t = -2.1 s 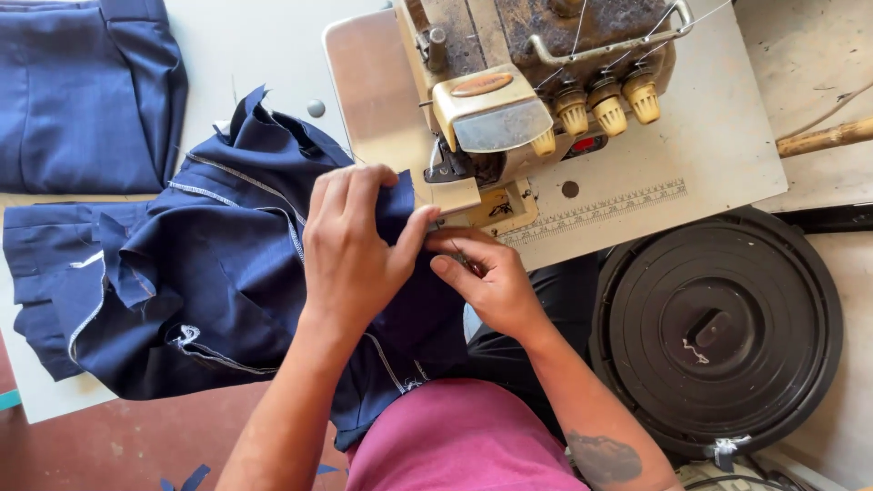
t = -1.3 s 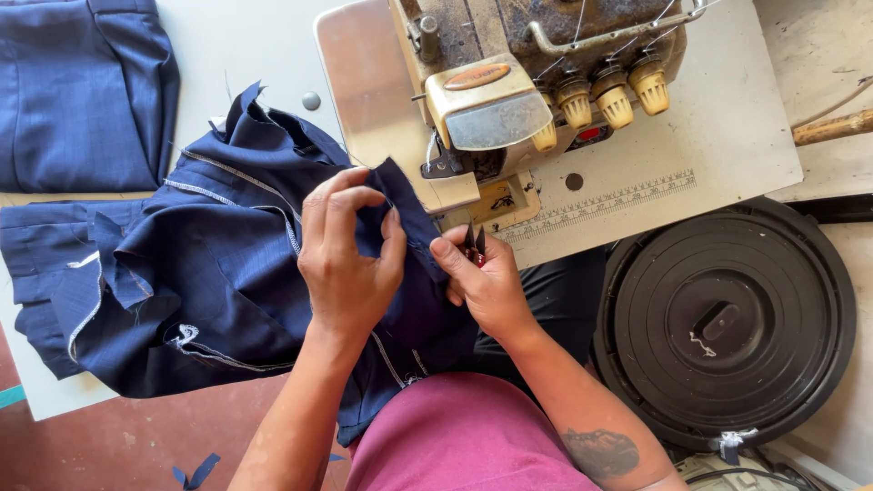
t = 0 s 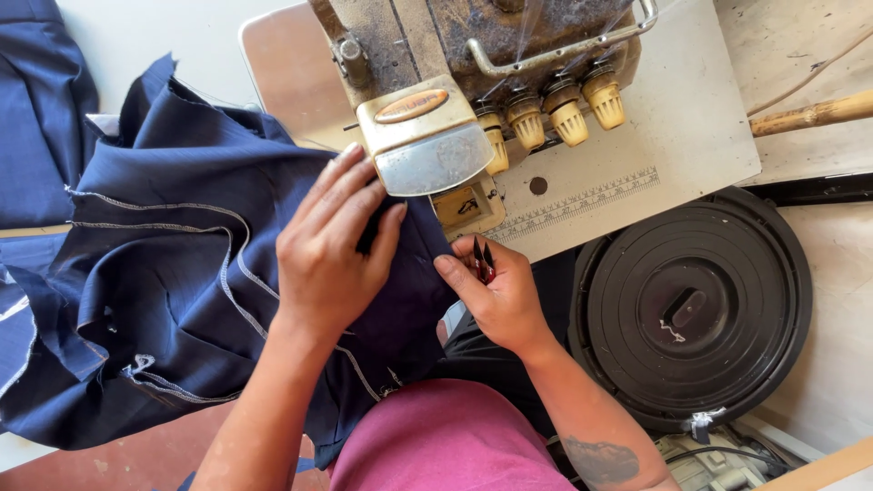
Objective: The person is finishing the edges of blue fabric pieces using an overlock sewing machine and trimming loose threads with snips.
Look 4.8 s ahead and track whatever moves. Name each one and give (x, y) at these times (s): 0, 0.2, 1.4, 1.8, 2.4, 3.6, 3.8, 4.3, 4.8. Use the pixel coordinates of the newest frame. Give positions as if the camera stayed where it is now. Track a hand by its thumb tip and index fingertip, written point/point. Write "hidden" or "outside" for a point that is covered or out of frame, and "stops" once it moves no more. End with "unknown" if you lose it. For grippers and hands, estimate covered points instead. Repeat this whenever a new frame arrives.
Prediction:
navy blue garment with white overlocked seams: (218, 259) (213, 269) (256, 254) (248, 227) (233, 209) (229, 203) (226, 203) (232, 190) (232, 196)
red-handled thread snips: (483, 262) (477, 248) (470, 264) (473, 279) (492, 281) (480, 281) (487, 294) (484, 275) (402, 346)
left hand: (404, 196)/(392, 179) (383, 168)/(374, 154) (236, 327)/(177, 288) (70, 178)/(7, 109) (425, 258)/(415, 257) (446, 268)/(430, 233) (415, 276)/(447, 233) (405, 300)/(423, 260) (395, 267)/(396, 274)
right hand: (445, 255)/(448, 265) (435, 248)/(444, 253) (435, 280)/(464, 289) (420, 293)/(472, 298) (449, 282)/(460, 290) (445, 280)/(454, 293) (442, 301)/(461, 312) (438, 275)/(446, 286) (392, 313)/(377, 341)

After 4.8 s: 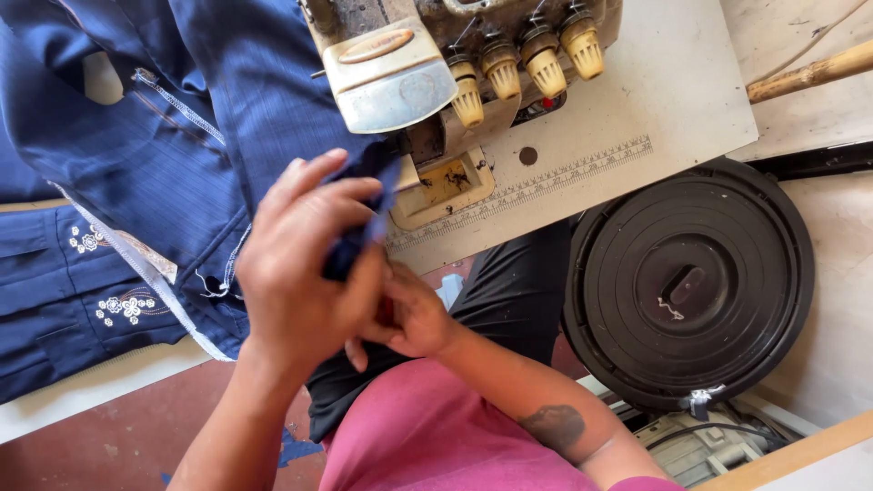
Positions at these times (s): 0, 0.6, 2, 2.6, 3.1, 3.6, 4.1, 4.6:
navy blue garment with white overlocked seams: (205, 150) (212, 159) (110, 184) (104, 193) (129, 178) (75, 268) (100, 254) (44, 308)
red-handled thread snips: (386, 311) (467, 229) (452, 233) (365, 184) (354, 217) (191, 274) outside (280, 366)
left hand: (369, 221)/(369, 226) (402, 262)/(403, 230) (315, 191)/(301, 159) (317, 263)/(314, 271) (265, 186)/(242, 170) (104, 388)/(106, 372) (29, 452)/(41, 423) outside
right hand: (376, 278)/(362, 306) (420, 232)/(431, 238) (445, 243)/(442, 212) (373, 196)/(359, 172) (339, 232)/(323, 188) (165, 306)/(172, 269) outside (237, 418)/(249, 391)

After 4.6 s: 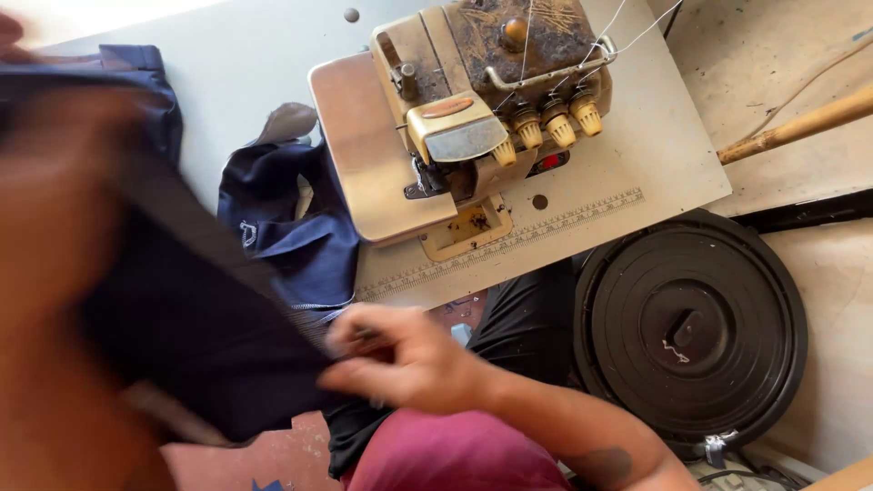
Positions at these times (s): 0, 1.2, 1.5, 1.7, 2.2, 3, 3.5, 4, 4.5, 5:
navy blue garment with white overlocked seams: (211, 273) (309, 273) (309, 265) (312, 259) (315, 253) (330, 228) (343, 227) (330, 213) (342, 221) (326, 190)
red-handled thread snips: (363, 340) (493, 275) (493, 271) (491, 255) (487, 262) (500, 260) (485, 252) (482, 290) (509, 288) (498, 265)
left hand: (121, 124)/(142, 97) (435, 208)/(432, 179) (430, 210)/(428, 180) (425, 193)/(420, 166) (449, 226)/(441, 204) (452, 233)/(443, 218) (390, 190)/(381, 172) (249, 222)/(210, 163) (453, 228)/(437, 219) (427, 183)/(414, 173)
right hand: (328, 379)/(339, 358) (465, 270)/(458, 280) (458, 269)/(470, 288) (457, 252)/(467, 269) (458, 270)/(457, 266) (464, 277)/(481, 276) (452, 263)/(465, 255) (438, 302)/(468, 308) (481, 280)/(496, 308) (464, 269)/(476, 279)

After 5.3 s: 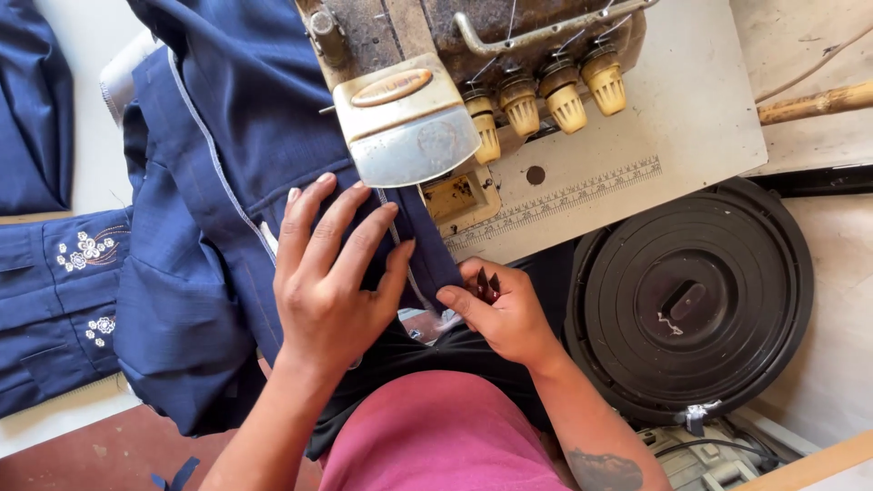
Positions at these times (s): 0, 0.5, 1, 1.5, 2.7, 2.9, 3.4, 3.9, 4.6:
navy blue garment with white overlocked seams: (252, 198) (240, 189) (202, 187) (159, 209) outside (49, 289) (80, 271) (109, 262) outside
red-handled thread snips: (487, 286) (473, 248) (452, 220) (483, 250) (376, 292) (390, 305) (389, 334) (364, 352) (163, 369)
left hand: (403, 233)/(390, 211) (438, 248)/(431, 222) (377, 216)/(382, 199) (347, 160)/(330, 123) outside outside (167, 285)/(113, 240) (133, 294)/(106, 275) (80, 383)/(50, 396)
right hand: (440, 292)/(467, 307) (429, 245)/(440, 259) (402, 208)/(407, 238) (455, 242)/(453, 238) (353, 293)/(346, 264) (370, 314)/(364, 281) (359, 339)/(357, 318) (333, 352)/(328, 339) (145, 368)/(112, 364)

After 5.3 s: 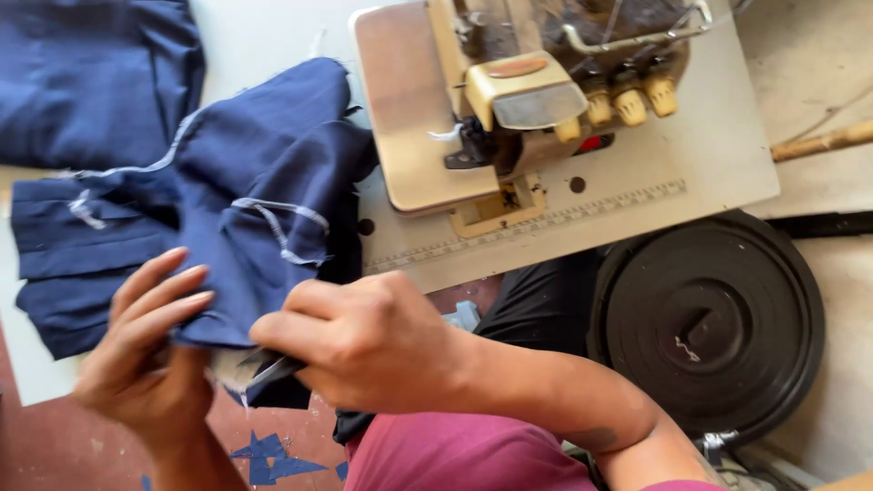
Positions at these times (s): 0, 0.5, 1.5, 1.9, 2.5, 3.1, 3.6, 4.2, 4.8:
navy blue garment with white overlocked seams: (266, 218) (288, 226) (321, 226) (314, 220) (318, 207) (331, 198) (338, 190) (332, 190) (333, 178)
red-handled thread snips: (273, 366) (381, 307) (512, 236) (501, 231) (517, 254) (535, 239) (530, 212) (526, 207) (529, 202)
left hand: (195, 311)/(204, 302) (287, 138)/(263, 108) (467, 184)/(450, 195) (455, 167)/(438, 166) (469, 181)/(469, 166) (481, 163)/(474, 157) (510, 189)/(514, 175) (478, 193)/(482, 183) (461, 183)/(483, 161)
right hand: (303, 346)/(259, 338) (345, 299)/(344, 269) (473, 232)/(482, 240) (470, 228)/(479, 239) (478, 260)/(491, 267) (496, 239)/(503, 244) (489, 218)/(496, 210) (487, 200)/(487, 216) (494, 188)/(491, 216)

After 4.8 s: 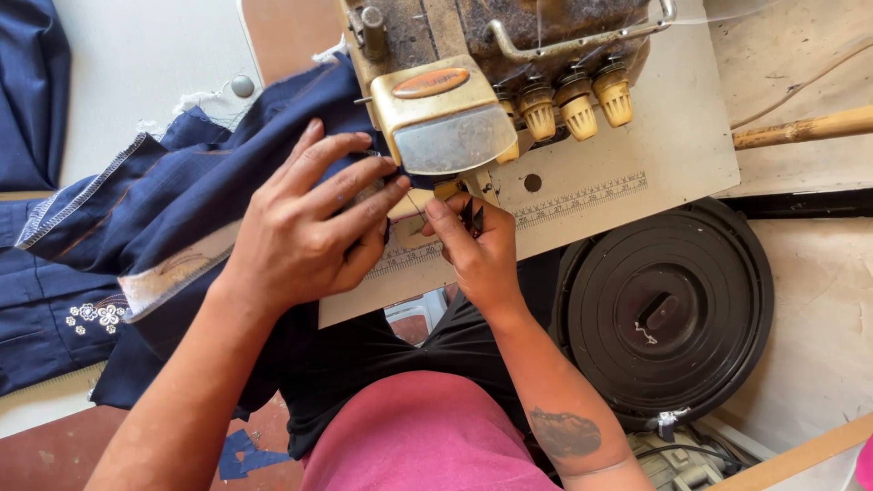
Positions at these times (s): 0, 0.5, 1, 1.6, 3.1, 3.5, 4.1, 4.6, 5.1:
navy blue garment with white overlocked seams: (211, 218) (180, 224) (148, 284) (148, 295) (100, 318) (122, 311) (42, 337) (149, 326) (165, 295)
red-handled thread snips: (472, 218) (482, 243) (375, 185) (382, 197) outside outside outside (304, 258) (416, 265)
left hand: (384, 210)/(408, 184) (330, 147)/(358, 126) (298, 212)/(303, 199) (320, 213)/(268, 219) outside (51, 482)/(41, 468) outside (171, 144)/(217, 129) (382, 216)/(358, 191)
right hand: (431, 205)/(430, 235) (465, 240)/(458, 216) (390, 203)/(375, 167) (396, 211)/(380, 178) outside outside outside (253, 286)/(265, 276) (384, 261)/(384, 261)

